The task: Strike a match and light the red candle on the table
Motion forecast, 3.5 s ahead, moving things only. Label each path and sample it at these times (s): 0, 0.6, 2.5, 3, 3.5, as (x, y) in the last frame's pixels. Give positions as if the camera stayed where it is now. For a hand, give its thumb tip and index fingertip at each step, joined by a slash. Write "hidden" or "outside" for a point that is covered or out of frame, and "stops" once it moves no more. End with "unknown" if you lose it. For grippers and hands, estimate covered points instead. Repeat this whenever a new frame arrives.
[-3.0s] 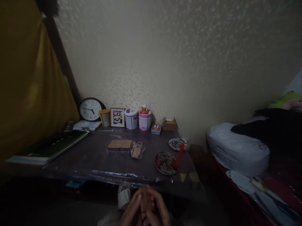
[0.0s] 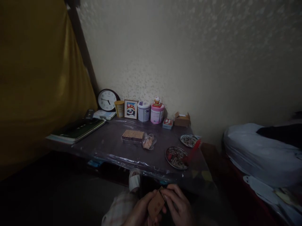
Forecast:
right hand: (167, 195)/(160, 193) (166, 195)/(163, 197) (167, 197)/(164, 201) (168, 197)/(166, 202) (166, 199)/(165, 205)

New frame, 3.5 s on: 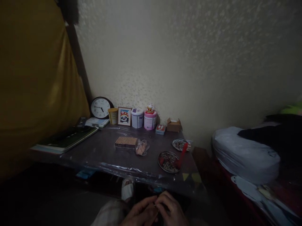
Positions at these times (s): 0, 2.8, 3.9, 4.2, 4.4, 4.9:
small brown matchbox: (151, 212) outside (184, 192) (183, 190) (179, 185) (177, 177)
wooden matchstick: hidden hidden hidden (187, 183) (190, 176) (196, 172)
left hand: (155, 206)/(157, 198) outside (184, 203)/(185, 182) (182, 200)/(183, 180) (178, 193)/(180, 175) (177, 185)/(176, 168)
right hand: (158, 203)/(157, 209) outside unknown

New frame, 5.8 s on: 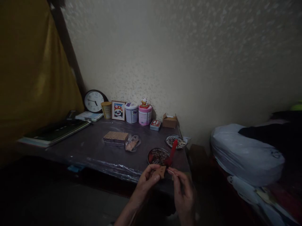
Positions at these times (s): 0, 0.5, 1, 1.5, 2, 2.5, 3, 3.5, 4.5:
left hand: (159, 175)/(159, 167) (162, 177)/(162, 170) (162, 181)/(163, 169) (163, 184)/(163, 169) (161, 179)/(162, 169) (161, 177)/(162, 168) (159, 176)/(160, 168) (159, 175)/(161, 168) (158, 173)/(160, 167)

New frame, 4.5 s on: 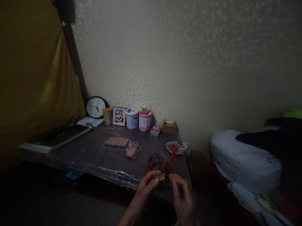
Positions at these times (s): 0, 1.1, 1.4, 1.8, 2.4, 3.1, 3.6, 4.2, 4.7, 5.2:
small brown matchbox: (161, 177) (163, 184) (165, 184) (166, 185) (165, 186) (166, 186) (153, 185) (135, 178) (136, 179) (138, 181)
wooden matchstick: (170, 177) (181, 179) (176, 184) (171, 182) (177, 184) (172, 184) (176, 182) (182, 183) stops
left hand: (158, 179)/(160, 173) (161, 185)/(163, 184) (160, 186)/(162, 184) (162, 189)/(162, 186) (158, 188)/(160, 187) (160, 191)/(161, 187) (150, 188)/(153, 185) (130, 178)/(133, 176) (132, 180)/(134, 178) (133, 181)/(136, 179)
right hand: (175, 182)/(172, 180) (185, 185)/(182, 182) (180, 190)/(178, 188) (178, 193)/(172, 188) (182, 189)/(180, 189) (178, 191)/(173, 189) (182, 188)/(180, 188) (189, 185)/(186, 186) (191, 185)/(188, 183) (191, 186)/(186, 186)

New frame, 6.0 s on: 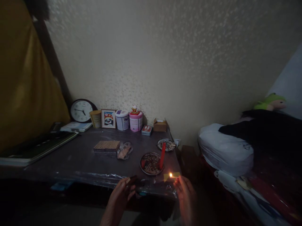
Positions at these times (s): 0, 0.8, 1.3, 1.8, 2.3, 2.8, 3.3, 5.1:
wooden matchstick: (174, 177) (177, 165) (178, 154) (174, 149) (171, 145) (170, 144) (169, 143) (183, 155)
right hand: (180, 178)/(178, 178) (184, 173)/(184, 170) (182, 158)/(183, 157) unknown

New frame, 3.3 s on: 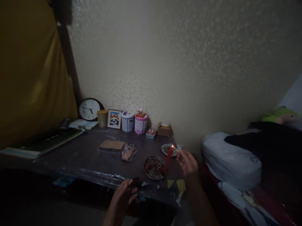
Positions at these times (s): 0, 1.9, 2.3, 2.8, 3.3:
wooden matchstick: (176, 149) (188, 162) (196, 163) (196, 167) (190, 163)
right hand: (180, 151)/(182, 152) (193, 165)/(191, 165) (202, 169)/(200, 167) (202, 168)/(201, 171) (192, 161)/(192, 165)

